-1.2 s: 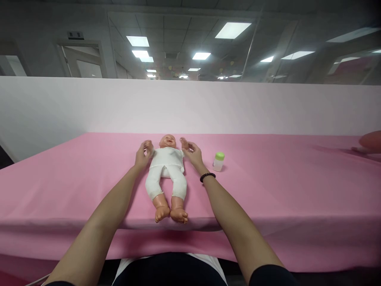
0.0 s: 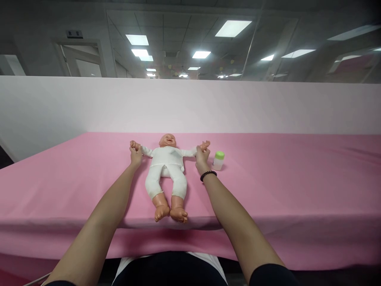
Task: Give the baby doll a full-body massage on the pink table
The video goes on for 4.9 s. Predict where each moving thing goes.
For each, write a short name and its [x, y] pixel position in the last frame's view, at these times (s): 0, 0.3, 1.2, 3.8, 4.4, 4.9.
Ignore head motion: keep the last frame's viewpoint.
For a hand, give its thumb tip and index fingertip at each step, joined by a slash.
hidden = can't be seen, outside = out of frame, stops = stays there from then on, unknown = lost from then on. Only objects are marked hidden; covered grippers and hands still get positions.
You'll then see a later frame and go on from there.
left hand: [140, 146]/[137, 143] [157, 158]/[161, 151] [142, 147]/[138, 146] [148, 150]/[145, 143] [143, 147]/[138, 143] [146, 148]/[140, 142]
right hand: [195, 144]/[197, 142] [176, 157]/[173, 151] [195, 146]/[197, 145] [190, 148]/[196, 140] [190, 149]/[196, 140] [189, 148]/[192, 140]

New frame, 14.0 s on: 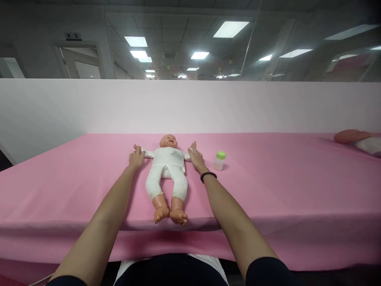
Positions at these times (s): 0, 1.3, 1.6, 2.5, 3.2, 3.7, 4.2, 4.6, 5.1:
left hand: [144, 152]/[141, 148] [150, 165]/[154, 162] [150, 163]/[152, 155] [157, 146]/[153, 150] [147, 163]/[153, 161] [156, 146]/[153, 151] [148, 155]/[152, 152] [146, 159]/[150, 158] [156, 147]/[154, 151]
right hand: [189, 149]/[191, 143] [195, 170]/[188, 164] [193, 166]/[187, 158] [184, 144]/[185, 148] [192, 164]/[187, 165] [184, 145]/[184, 150] [192, 154]/[189, 151] [190, 162]/[187, 160] [183, 143]/[184, 147]

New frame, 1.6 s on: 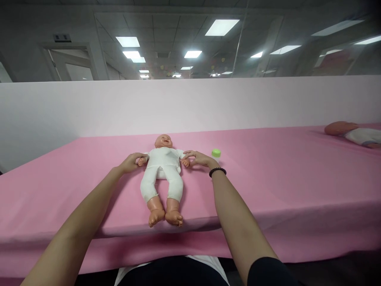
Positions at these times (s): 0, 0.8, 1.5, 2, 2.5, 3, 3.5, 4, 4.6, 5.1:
left hand: [145, 165]/[147, 156] [153, 146]/[148, 151] [142, 165]/[148, 163] [151, 147]/[148, 152] [142, 157]/[147, 153] [141, 161]/[145, 159] [151, 148]/[150, 152] [144, 155]/[146, 150] [145, 145]/[145, 143] [150, 143]/[148, 147]
right hand: [189, 165]/[182, 158] [180, 144]/[181, 148] [188, 163]/[183, 165] [180, 145]/[180, 149] [187, 153]/[184, 150] [186, 161]/[183, 159] [179, 143]/[180, 147] [184, 149]/[182, 146] [181, 140]/[179, 141] [177, 142]/[179, 144]

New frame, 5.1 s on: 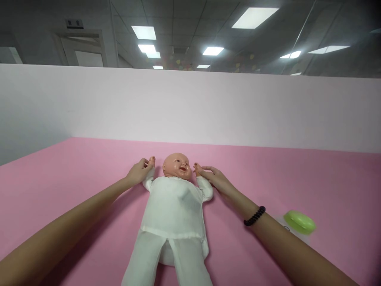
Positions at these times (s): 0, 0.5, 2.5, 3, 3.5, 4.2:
baby doll in white outfit: [173, 222] [173, 223] [170, 209] [168, 226] [172, 231] [179, 236]
left hand: [154, 163]/[149, 166] [137, 212]/[146, 212] [114, 195]/[113, 189] outside outside [166, 242]/[157, 233]
right hand: [196, 170]/[197, 170] [225, 243]/[211, 237] [232, 189]/[234, 191] [232, 190]/[243, 194] [226, 187]/[231, 185] [184, 200]/[179, 190]

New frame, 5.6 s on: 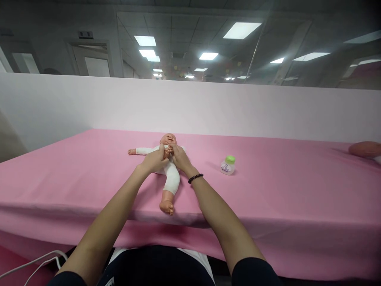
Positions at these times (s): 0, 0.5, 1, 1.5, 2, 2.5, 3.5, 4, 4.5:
left hand: [166, 158]/[165, 151] [138, 181]/[130, 180] [146, 163]/[139, 160] [159, 163]/[156, 159] [133, 191]/[126, 189] [156, 155]/[149, 151] [140, 178]/[131, 175] [157, 163]/[152, 159] [139, 193]/[131, 190]
right hand: [171, 151]/[168, 143] [201, 140]/[204, 140] [190, 141]/[195, 135] [173, 150]/[170, 141] unknown

